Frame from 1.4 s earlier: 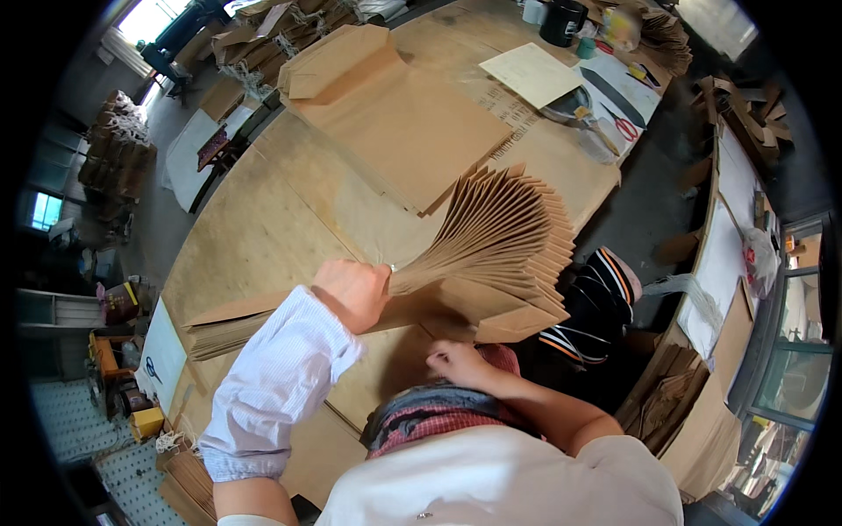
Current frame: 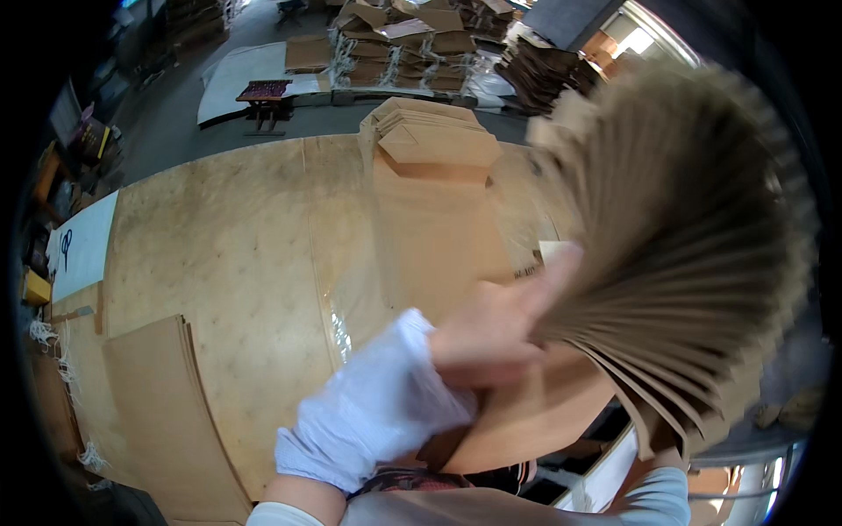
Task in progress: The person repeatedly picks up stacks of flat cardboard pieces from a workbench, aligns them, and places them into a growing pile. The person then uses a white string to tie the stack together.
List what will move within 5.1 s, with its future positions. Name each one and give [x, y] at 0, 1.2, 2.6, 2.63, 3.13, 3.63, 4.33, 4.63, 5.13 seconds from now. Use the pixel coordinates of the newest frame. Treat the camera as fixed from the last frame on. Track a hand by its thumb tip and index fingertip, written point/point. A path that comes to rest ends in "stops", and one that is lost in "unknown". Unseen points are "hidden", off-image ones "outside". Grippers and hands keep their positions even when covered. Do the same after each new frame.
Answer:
stack of brown paper bags: [618, 316] [443, 255] [459, 297] [457, 299] [470, 279] stops
stack of brown paper bags: [168, 421] [168, 421] [168, 421] [168, 421] [198, 436] [196, 442] [245, 452] [334, 359] [275, 392]
left hand: [534, 352]/[557, 245] [388, 205]/[376, 194] [330, 452]/[317, 441] [311, 462]/[297, 452] [163, 467]/[161, 475] [163, 464]/[164, 470] [174, 462]/[179, 452] [272, 374]/[293, 367] [272, 455]/[284, 447]
right hand: [621, 303]/[613, 299] [512, 206]/[511, 199] [447, 217]/[451, 191] [433, 239]/[434, 212] [264, 470]/[271, 459] [242, 482]/[248, 471] [304, 421]/[311, 404] [269, 401]/[266, 358] [266, 495]/[262, 477]

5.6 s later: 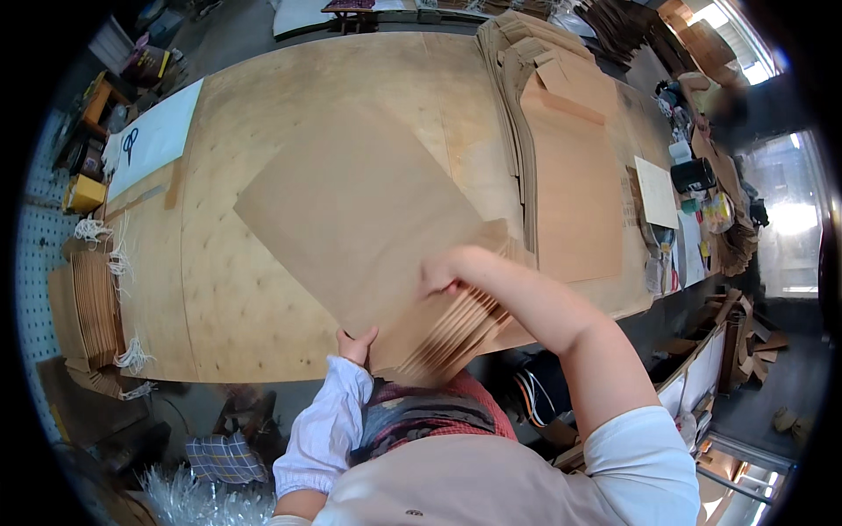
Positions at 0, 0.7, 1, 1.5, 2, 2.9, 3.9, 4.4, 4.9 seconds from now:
stack of brown paper bags: [375, 237] [400, 221] [397, 215] [410, 216] [409, 197] [406, 195] [390, 231] [394, 227] [403, 236]
left hand: [372, 327]/[357, 323] [338, 295]/[326, 280] [316, 283]/[310, 257] [379, 313]/[362, 284] [344, 307]/[319, 289] [346, 307]/[319, 287] [316, 296]/[314, 285] [315, 275]/[326, 280] [321, 310]/[321, 314]
right hand: [433, 295]/[445, 290] [476, 269]/[485, 260] [466, 264]/[479, 244] [427, 295]/[441, 266] [462, 293]/[480, 266] [466, 293]/[484, 265] [423, 292]/[424, 285] [417, 257]/[425, 261] [495, 299]/[500, 299]

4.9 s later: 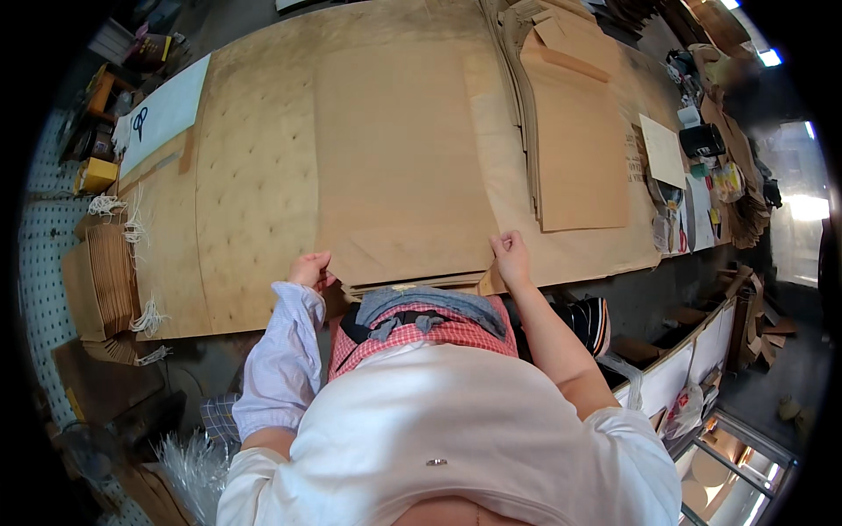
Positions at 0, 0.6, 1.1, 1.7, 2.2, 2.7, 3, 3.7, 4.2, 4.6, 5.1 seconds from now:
left hand: [327, 252]/[328, 256] [317, 188]/[322, 186] [321, 227]/[321, 227] [322, 213]/[329, 219] [320, 242]/[324, 246] [309, 182]/[315, 182] [315, 209]/[315, 218] [317, 236]/[318, 240] [308, 207]/[301, 211] [338, 245]/[325, 246] [324, 236]/[327, 238]
right hand: [496, 238]/[501, 240] [445, 238]/[452, 217] [433, 232]/[419, 210] [428, 196]/[440, 199] [494, 225]/[496, 225] [428, 244]/[430, 218] [436, 225]/[428, 217] [489, 246]/[498, 239] [427, 225]/[425, 218] [460, 245]/[469, 232] [488, 237]/[493, 228]

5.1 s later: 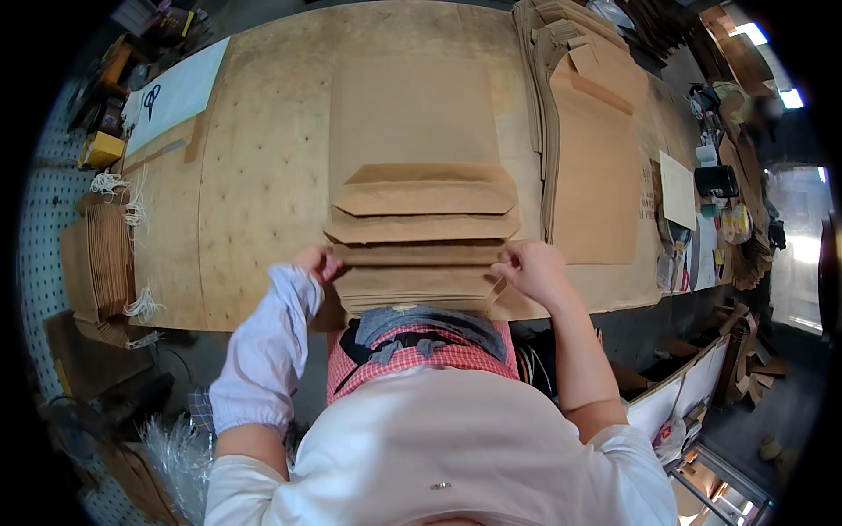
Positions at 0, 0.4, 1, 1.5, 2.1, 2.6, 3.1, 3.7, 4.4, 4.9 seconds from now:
left hand: [331, 245]/[334, 248] [324, 190]/[326, 197] [334, 259]/[335, 257] [323, 193]/[319, 185] [339, 191]/[337, 182] [333, 213]/[331, 204] [329, 199]/[324, 191] [341, 257]/[341, 264] [317, 187]/[323, 190] [340, 272]/[339, 279]
right hand: [500, 273]/[506, 263] [443, 276]/[430, 254] [491, 284]/[491, 269] [442, 300]/[423, 252] [352, 264]/[361, 236] [345, 254]/[354, 249] [384, 311]/[377, 263] [452, 259]/[462, 255] [440, 296]/[430, 259] [484, 273]/[503, 269]

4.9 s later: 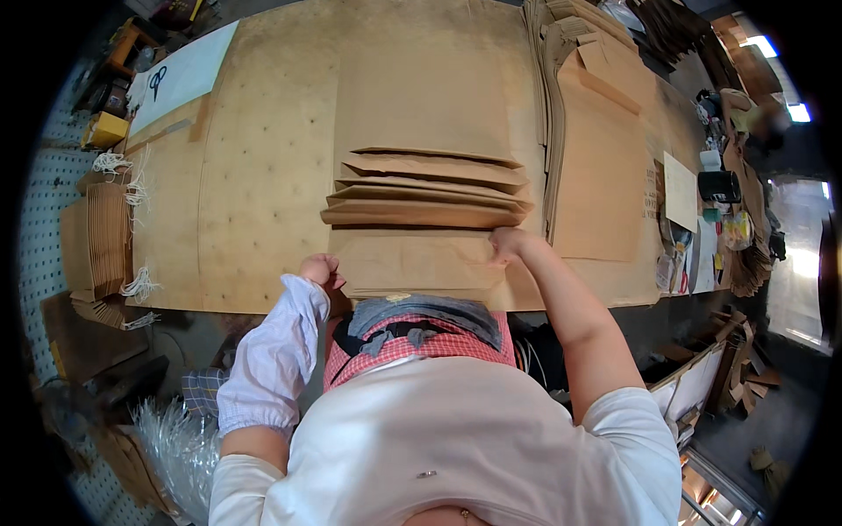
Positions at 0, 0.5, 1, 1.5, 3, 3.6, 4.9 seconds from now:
left hand: [336, 257]/[334, 264] [324, 176]/[330, 178] [338, 251]/[341, 254] [324, 191]/[334, 191] [339, 259]/[338, 262] [316, 193]/[325, 200] [345, 254]/[347, 262]
right hand: [480, 263]/[499, 259] [441, 285]/[437, 250] [470, 254]/[487, 252] [447, 286]/[438, 259] [463, 270]/[478, 264] [444, 273]/[432, 252] [485, 264]/[483, 248]

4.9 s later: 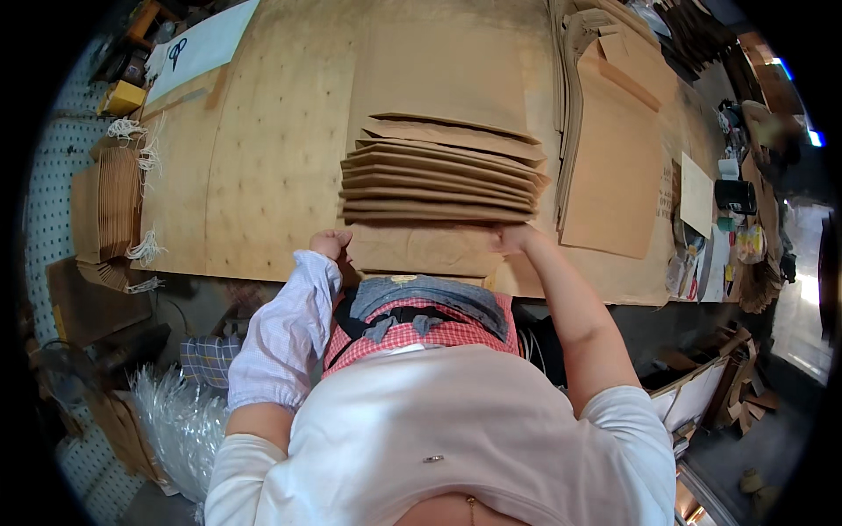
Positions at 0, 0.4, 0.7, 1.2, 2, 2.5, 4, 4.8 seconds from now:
stack of brown paper bags: [441, 153] [434, 148] [433, 148] [436, 155] [433, 158] [436, 152] [438, 146] [449, 124]
left hand: [350, 229]/[351, 237] [328, 168]/[337, 166] [326, 209]/[323, 216] [333, 196]/[340, 201] [332, 232]/[334, 237] [323, 174]/[330, 182] [332, 235]/[333, 239] [329, 153]/[334, 154]
right hand: [491, 247]/[489, 231] [450, 269]/[443, 236] [462, 229]/[460, 225] [494, 279]/[496, 277] [495, 258]/[496, 247] [453, 241]/[445, 230] [488, 241]/[490, 231] [439, 273]/[429, 224]

